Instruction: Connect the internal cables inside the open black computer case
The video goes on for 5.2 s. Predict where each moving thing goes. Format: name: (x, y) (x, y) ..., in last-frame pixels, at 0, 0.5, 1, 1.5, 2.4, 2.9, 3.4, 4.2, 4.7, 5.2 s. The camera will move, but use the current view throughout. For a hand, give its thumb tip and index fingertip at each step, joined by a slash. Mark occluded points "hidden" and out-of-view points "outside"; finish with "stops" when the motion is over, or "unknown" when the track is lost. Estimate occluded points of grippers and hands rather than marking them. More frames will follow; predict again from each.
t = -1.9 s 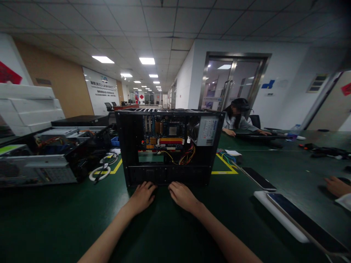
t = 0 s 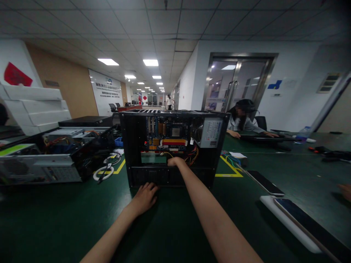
red, yellow and black power cable bundle: (185, 157) (186, 158) (175, 162) (173, 160) (172, 159) (172, 159) (172, 158) (172, 158) (173, 159) (178, 160)
right hand: (169, 169)/(169, 170) (170, 170)/(169, 170) (170, 161)/(169, 163) (174, 155)/(174, 154) (176, 154)/(176, 153) stops

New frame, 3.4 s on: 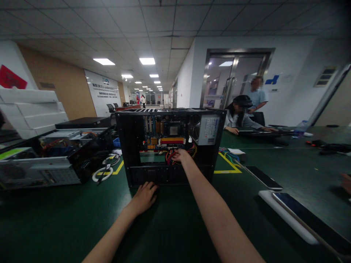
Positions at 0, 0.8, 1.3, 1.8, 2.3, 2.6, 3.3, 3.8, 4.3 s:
red, yellow and black power cable bundle: (171, 157) (171, 157) (172, 158) (177, 159) (186, 157) stops
right hand: (174, 151)/(173, 149) (175, 150)/(174, 150) (173, 152)/(174, 152) (173, 152)/(173, 150) (183, 167)/(179, 166) (182, 194)/(177, 193) (178, 173)/(173, 173) (171, 154)/(168, 153) (169, 164)/(166, 163)

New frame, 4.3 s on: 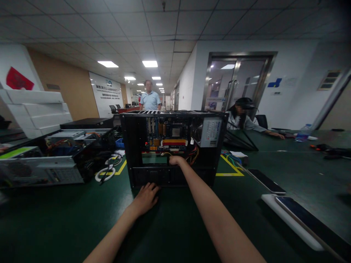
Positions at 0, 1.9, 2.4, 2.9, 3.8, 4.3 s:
red, yellow and black power cable bundle: (186, 157) (174, 159) hidden hidden (173, 158) (173, 158)
right hand: (170, 165)/(168, 164) (176, 154)/(176, 154) unknown

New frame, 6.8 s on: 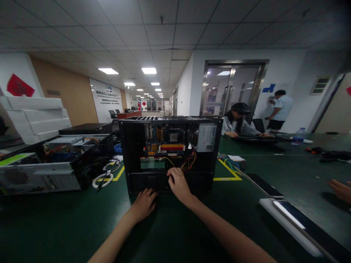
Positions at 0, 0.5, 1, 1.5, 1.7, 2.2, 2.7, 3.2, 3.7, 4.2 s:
red, yellow and black power cable bundle: (186, 164) (186, 164) (186, 164) (186, 164) (186, 164) (185, 162) (185, 162) (173, 165) stops
right hand: (173, 176)/(168, 176) (176, 212)/(170, 211) (173, 203)/(168, 203) (171, 156)/(167, 155) (170, 161)/(166, 161) (170, 176)/(169, 174) (169, 174)/(169, 174) (169, 159)/(169, 160) (175, 159)/(175, 159) (174, 158)/(175, 158)

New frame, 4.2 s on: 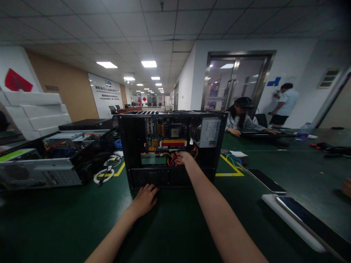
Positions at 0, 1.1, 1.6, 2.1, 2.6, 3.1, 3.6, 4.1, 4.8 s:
red, yellow and black power cable bundle: (173, 159) (173, 159) (173, 159) (174, 160) (175, 162) (190, 160) stops
right hand: (175, 153)/(176, 154) (176, 152)/(176, 152) (176, 152)/(175, 152) (173, 155)/(174, 156) (171, 164)/(172, 160) (170, 158)/(167, 157) (160, 212)/(155, 206) (160, 212)/(157, 210) (169, 172)/(165, 168)

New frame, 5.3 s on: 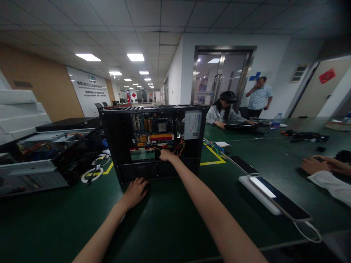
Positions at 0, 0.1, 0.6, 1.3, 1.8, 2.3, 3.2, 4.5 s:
red, yellow and black power cable bundle: (175, 153) (175, 153) (175, 151) (175, 152) (164, 154) (161, 153) stops
right hand: (161, 158)/(160, 157) (160, 160)/(159, 158) (160, 164)/(161, 166) (160, 164)/(160, 165) (159, 154)/(159, 153) (164, 149)/(163, 149) stops

